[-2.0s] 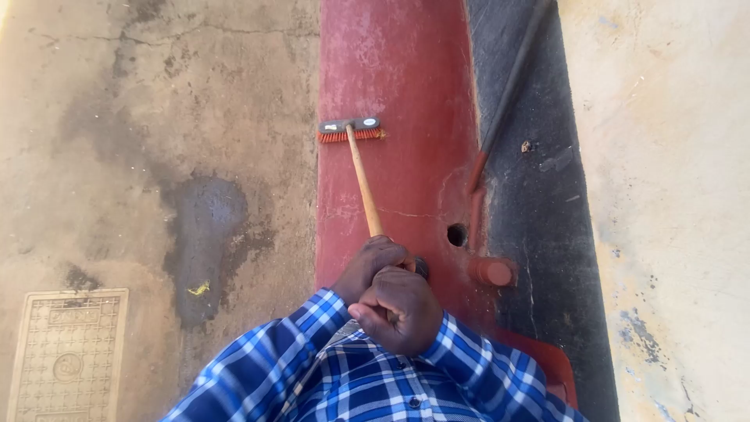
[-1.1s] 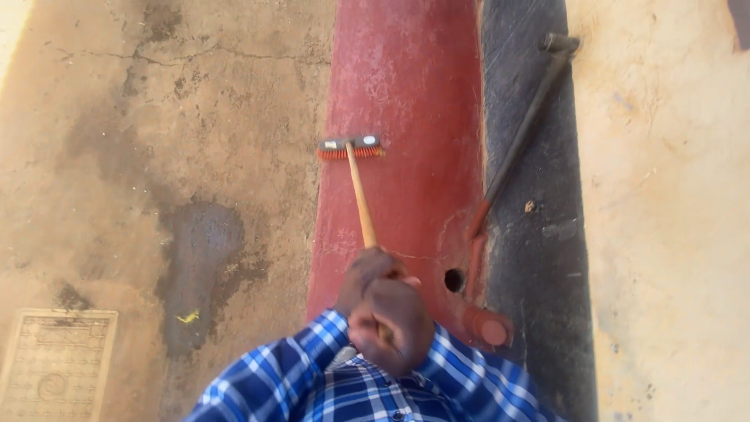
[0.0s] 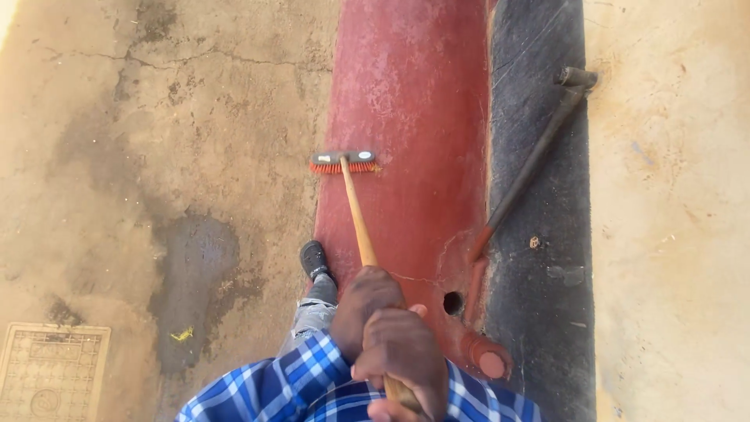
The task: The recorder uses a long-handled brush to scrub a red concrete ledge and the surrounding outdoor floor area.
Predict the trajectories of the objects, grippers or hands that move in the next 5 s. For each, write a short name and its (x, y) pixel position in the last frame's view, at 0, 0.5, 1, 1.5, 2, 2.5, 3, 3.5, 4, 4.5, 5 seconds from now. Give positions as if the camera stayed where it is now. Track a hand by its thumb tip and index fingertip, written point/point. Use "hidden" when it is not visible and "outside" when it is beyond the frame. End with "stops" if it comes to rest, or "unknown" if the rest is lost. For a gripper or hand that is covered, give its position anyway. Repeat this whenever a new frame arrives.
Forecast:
long wooden-handled brush with orange bristles: (354, 202) (327, 104) (330, 69) (334, 102) (473, 398) (526, 372) (543, 286) (530, 218) (532, 176) (581, 142) (598, 115)
left hand: (413, 316)/(393, 314) (371, 206)/(342, 208) (380, 187)/(354, 186) (341, 205)/(318, 201) outside outside (529, 375)/(522, 360) (514, 318)/(508, 304) (506, 280)/(498, 275) (556, 237)/(553, 229) (577, 219)/(568, 213)
right hand: (373, 408)/(363, 372) (294, 254)/(295, 232) (314, 188)/(312, 186) (254, 232)/(262, 226) outside outside outside/(520, 409) (515, 339)/(500, 330) (492, 295)/(486, 287) (572, 254)/(565, 245) (607, 229)/(598, 219)

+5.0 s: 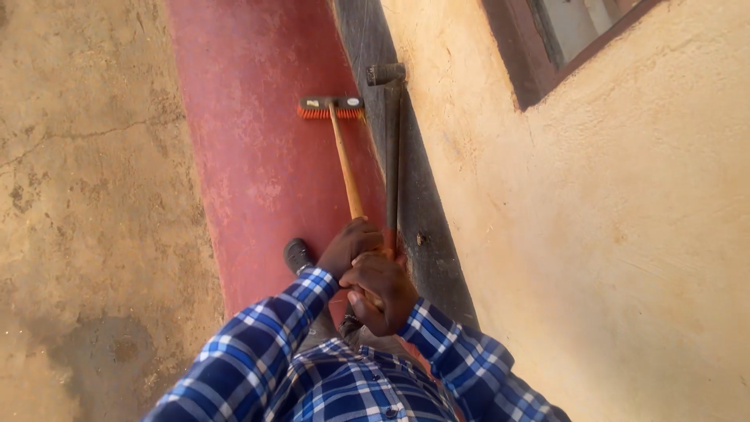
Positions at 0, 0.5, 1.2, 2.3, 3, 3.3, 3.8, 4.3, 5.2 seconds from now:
long wooden-handled brush with orange bristles: (343, 155) (303, 76) (256, 0) outside outside outside outside outside outside
left hand: (382, 254)/(374, 250) (353, 186)/(351, 178) (308, 117)/(305, 111) outside outside outside outside outside (323, 30)/(316, 16)
right hand: (354, 298)/(348, 285) (321, 188)/(311, 176) (234, 75)/(231, 68) outside outside outside outside outside outside

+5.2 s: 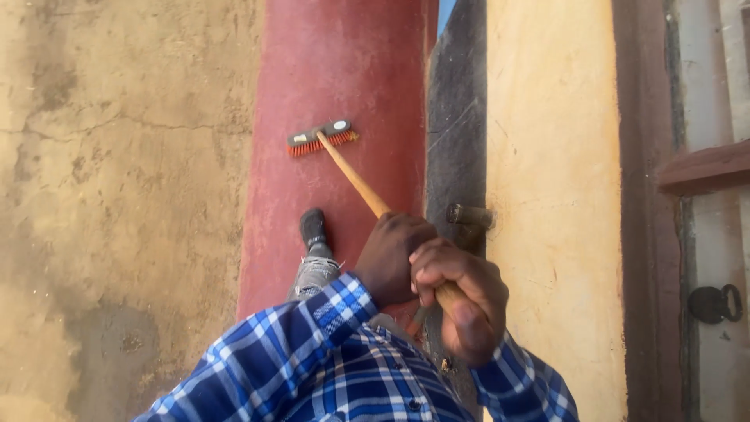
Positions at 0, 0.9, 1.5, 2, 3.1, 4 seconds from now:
long wooden-handled brush with orange bristles: (349, 172) (175, 250) (108, 239) (153, 162) outside outside
left hand: (440, 274)/(436, 251) (284, 382)/(280, 357) (223, 329)/(220, 318) (248, 249)/(254, 238) (255, 88)/(250, 88) outside
right hand: (465, 302)/(423, 278) outside outside/(76, 416) (122, 312)/(137, 287) (162, 73)/(169, 73) outside

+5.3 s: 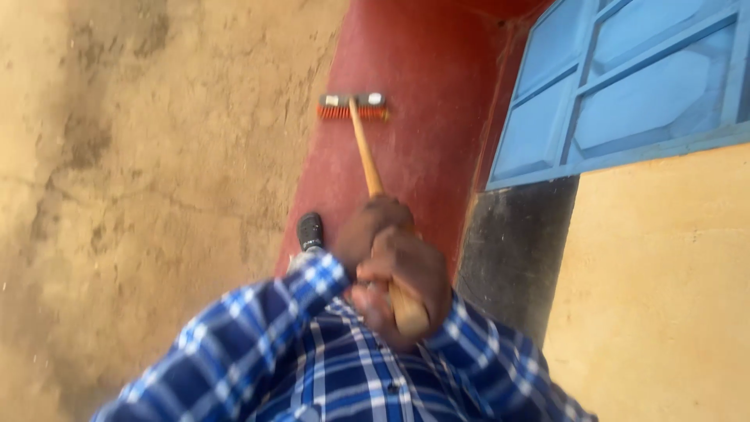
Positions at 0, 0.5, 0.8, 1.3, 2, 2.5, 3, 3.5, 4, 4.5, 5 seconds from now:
long wooden-handled brush with orange bristles: (363, 144) (325, 4) outside outside outside outside outside (349, 75) (379, 221) (488, 399) (512, 333)
left hand: (404, 251)/(400, 240) (376, 130)/(376, 120) (357, 126)/(355, 123) (397, 58)/(396, 54) outside (470, 0)/outside (461, 54)/(441, 54) (368, 192)/(349, 189) (390, 310)/(379, 312) outside outside/(487, 411)
right hand: (360, 291)/(365, 279) (319, 108)/(322, 93) (271, 79)/(281, 67) (356, 1)/outside outside outside (438, 26)/(460, 25) (295, 217)/(314, 214) (330, 384)/(350, 389) outside outside

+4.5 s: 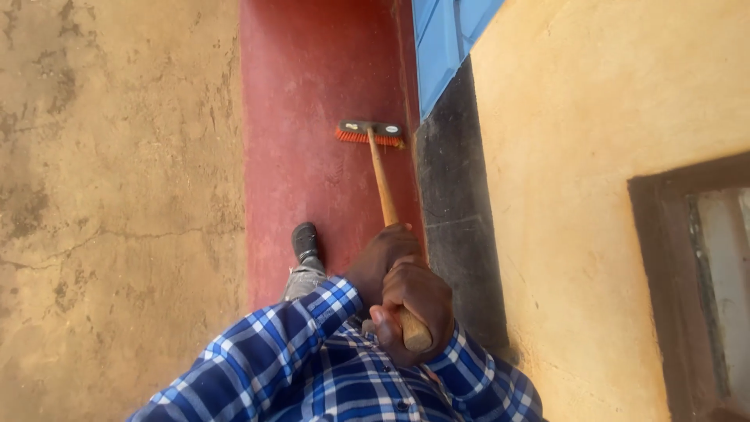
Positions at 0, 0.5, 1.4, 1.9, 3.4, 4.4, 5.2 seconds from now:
long wooden-handled brush with orange bristles: (380, 173) (398, 131) (357, 46) (356, 7) outside outside outside
left hand: (420, 267)/(410, 269) (423, 238)/(420, 229) (379, 167)/(370, 162) (384, 121)/(376, 120) (438, 10)/(431, 10) outside outside
right hand: (374, 308)/(390, 313) (394, 241)/(402, 249) (323, 145)/(335, 148) (325, 94)/(341, 93) outside outside outside

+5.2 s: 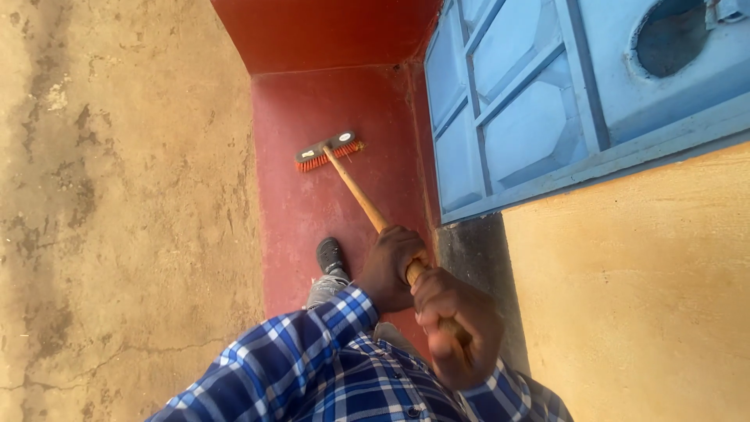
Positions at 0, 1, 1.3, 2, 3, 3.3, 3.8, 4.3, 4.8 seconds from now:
long wooden-handled brush with orange bristles: (353, 188) (239, 31) (226, 35) (284, 139) (192, 141) (156, 137) (158, 128) (196, 189) (177, 287)
left hand: (434, 285)/(419, 264) (306, 138)/(298, 128) (305, 130)/(294, 125) (367, 210)/(344, 214) (286, 206)/(271, 215) (246, 224)/(228, 225) (241, 203)/(218, 209) (299, 226)/(286, 241) (303, 268)/(301, 280)
right hand: (437, 330)/(428, 321) (260, 106)/(259, 123) (238, 89)/(241, 110) (320, 262)/(331, 264) (180, 257)/(195, 257) (137, 269)/(158, 273) (134, 255)/(148, 246) (255, 298)/(269, 293) (286, 323)/(286, 320)

